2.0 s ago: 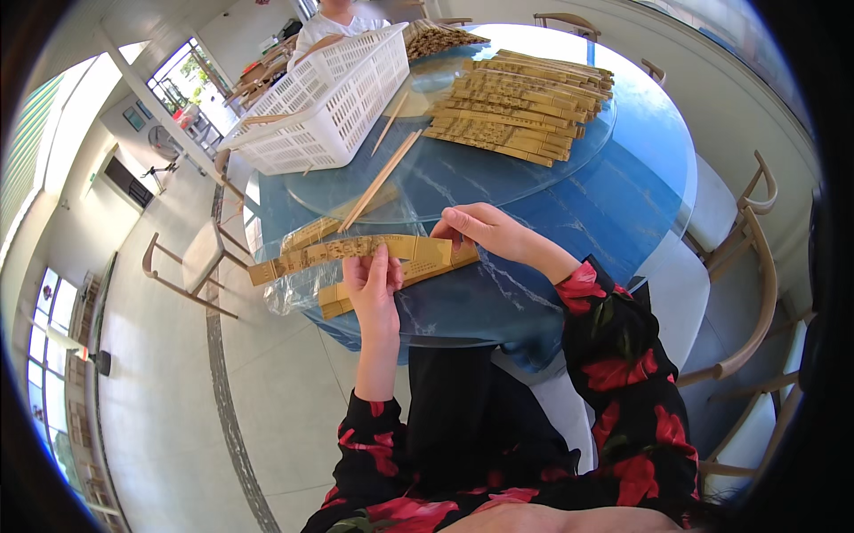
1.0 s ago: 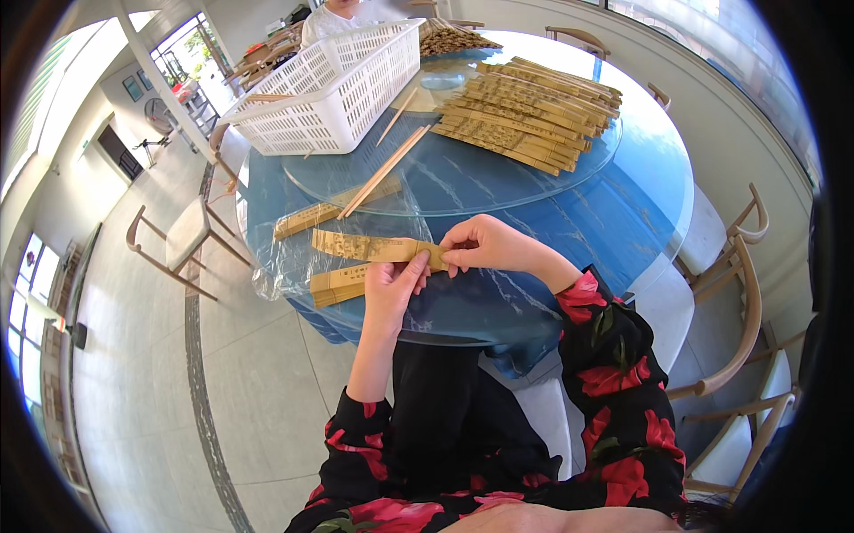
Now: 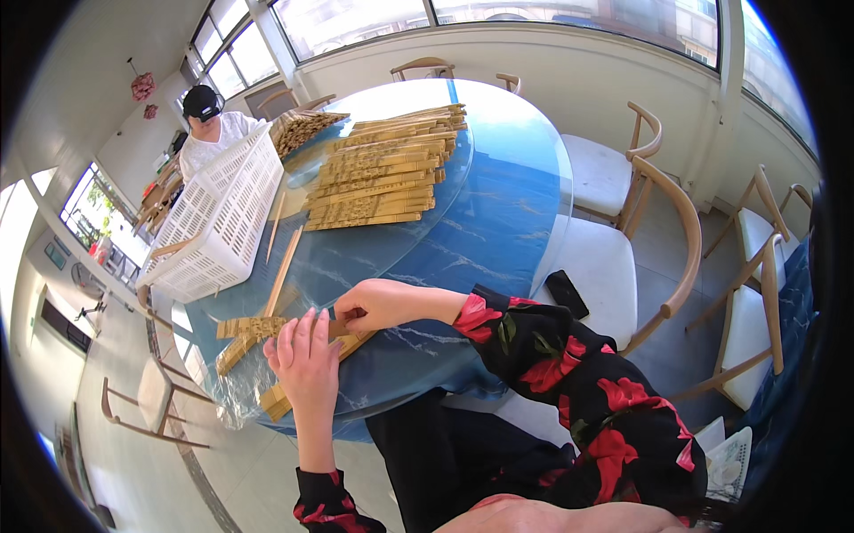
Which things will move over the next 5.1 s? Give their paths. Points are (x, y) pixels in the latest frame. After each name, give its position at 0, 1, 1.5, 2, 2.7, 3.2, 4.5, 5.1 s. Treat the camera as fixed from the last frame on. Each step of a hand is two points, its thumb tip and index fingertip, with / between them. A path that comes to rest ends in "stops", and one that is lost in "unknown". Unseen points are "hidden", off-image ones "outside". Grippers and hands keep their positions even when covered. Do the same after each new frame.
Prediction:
printed brown paper chopstick sleeve: (278, 326) (293, 359) (297, 379) (298, 377) (302, 378) (309, 371) (290, 379) (294, 381)
wooden chopstick: hidden hidden hidden hidden hidden (291, 280) (377, 261) (379, 280)
left hand: (334, 347)/(324, 318) (339, 349)/(332, 327) (342, 351)/(337, 325) (346, 352)/(341, 326) (360, 341)/(352, 321) (369, 340)/(359, 321) (327, 345)/(317, 329) (336, 345)/(325, 327)
right hand: (351, 328)/(349, 324) (348, 335)/(349, 327) (352, 333)/(352, 326) (352, 334)/(356, 328) (356, 303)/(349, 299) (300, 293)/(298, 293) (368, 293)/(349, 298) (363, 311)/(354, 309)

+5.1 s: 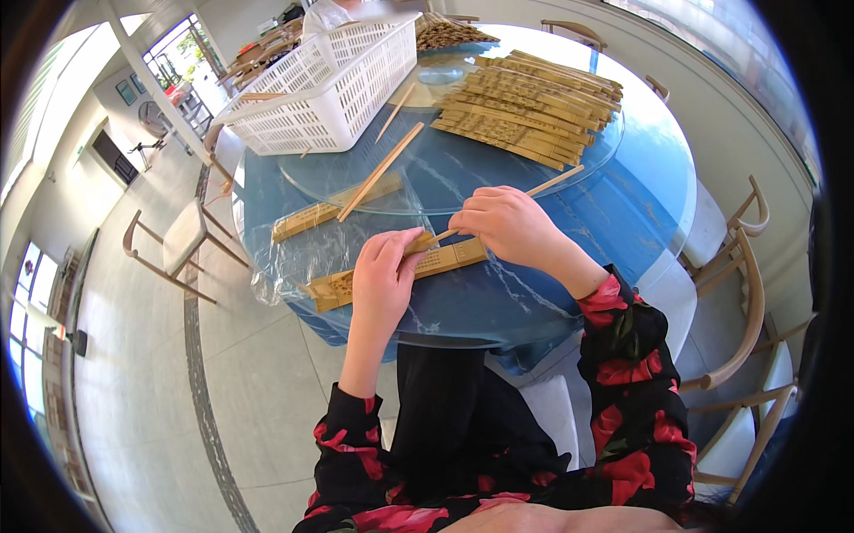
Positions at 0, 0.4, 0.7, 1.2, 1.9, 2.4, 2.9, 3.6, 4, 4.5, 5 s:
printed brown paper chopstick sleeve: (358, 274) (351, 287) (349, 286) (342, 282) (338, 282) (347, 268) (349, 271) (358, 267) (346, 276) stops
wooden chopstick: (496, 208) (495, 218) (498, 222) (440, 225) (399, 254) hidden hidden hidden hidden hidden hidden
wooden chopstick: hidden hidden hidden (380, 171) (380, 171) (380, 171) (380, 171) (388, 172) (508, 184) (510, 205) (478, 226)
left hand: (420, 254)/(418, 232) (416, 253)/(419, 238) (408, 249)/(410, 244) (385, 238)/(384, 239) (385, 245)/(386, 243) (419, 261)/(426, 254) (421, 248)/(421, 245) (430, 244)/(431, 240) (406, 243)/(408, 240) stops
right hand: (465, 232)/(457, 226) (446, 245)/(444, 230) (440, 251)/(438, 235) (487, 177)/(502, 181) (458, 220)/(452, 229) (441, 269)/(439, 261) (416, 202)/(409, 194) (392, 190)/(388, 186) (477, 204)/(444, 196) (469, 237)/(448, 227) (440, 231)/(448, 217)

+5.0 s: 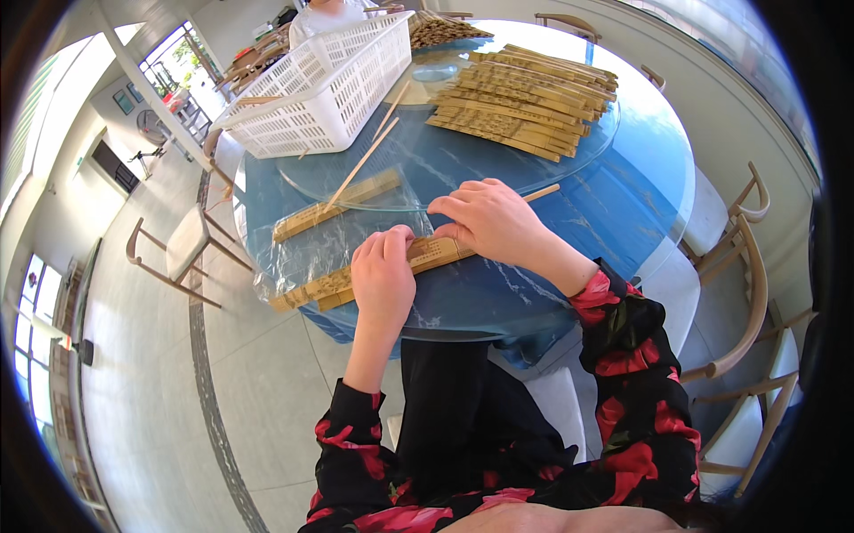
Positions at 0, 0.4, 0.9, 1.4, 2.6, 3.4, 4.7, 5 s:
printed brown paper chopstick sleeve: (346, 277) (343, 277) (343, 270) (370, 265) (375, 261) (516, 99) hidden hidden
wooden chopstick: (478, 219) (421, 233) (399, 253) hidden hidden hidden hidden hidden
left hand: (401, 239)/(402, 236) (394, 236)/(395, 235) (393, 241)/(395, 237) (443, 244)/(445, 236) (365, 269)/(372, 255) (415, 244)/(418, 230) (304, 104)/(302, 103) (315, 107)/(316, 118)
right hand: (440, 225)/(447, 211) (477, 185)/(480, 186) (464, 217)/(439, 228) (446, 254)/(442, 257) (431, 274)/(429, 264) (555, 114)/(555, 108) (466, 192)/(454, 172) (468, 205)/(457, 189)

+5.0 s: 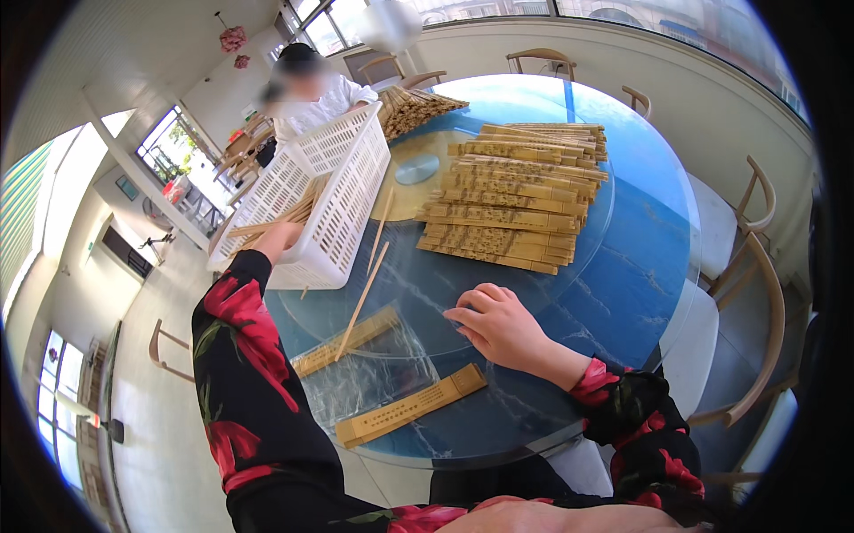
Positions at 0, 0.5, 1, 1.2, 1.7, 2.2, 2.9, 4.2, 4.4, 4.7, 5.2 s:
bunch of wooden chopsticks: hidden (296, 209) (284, 215) (265, 214) (341, 282) (361, 278) (364, 290) (354, 308) stops
wooden chopstick: hidden hidden hidden hidden hidden hidden hidden (455, 343) (456, 343) (448, 327) (455, 270)
printed brown paper chopstick sleeve: (414, 406) (414, 406) (414, 406) (414, 406) (414, 406) (414, 406) (414, 406) (408, 399) (408, 399) (407, 379) (429, 347)
left hand: (302, 228)/(306, 236) (295, 232)/(292, 239) (273, 228)/(263, 235) (239, 239)/(230, 248) (315, 331)/(305, 340) (348, 316)/(335, 316) (357, 341)/(356, 348) (432, 381)/(426, 370) (424, 378)/(424, 370) (407, 372)/(405, 364) (418, 356)/(403, 343)
right hand: (464, 329)/(451, 316) (455, 349)/(441, 336) (459, 339)/(447, 330) (456, 334)/(443, 324) (457, 323)/(442, 312) (460, 316)/(445, 304) (437, 313)/(429, 292) (464, 369)/(466, 351) (463, 361)/(465, 348) (459, 339)/(455, 332) (474, 290)/(461, 282)

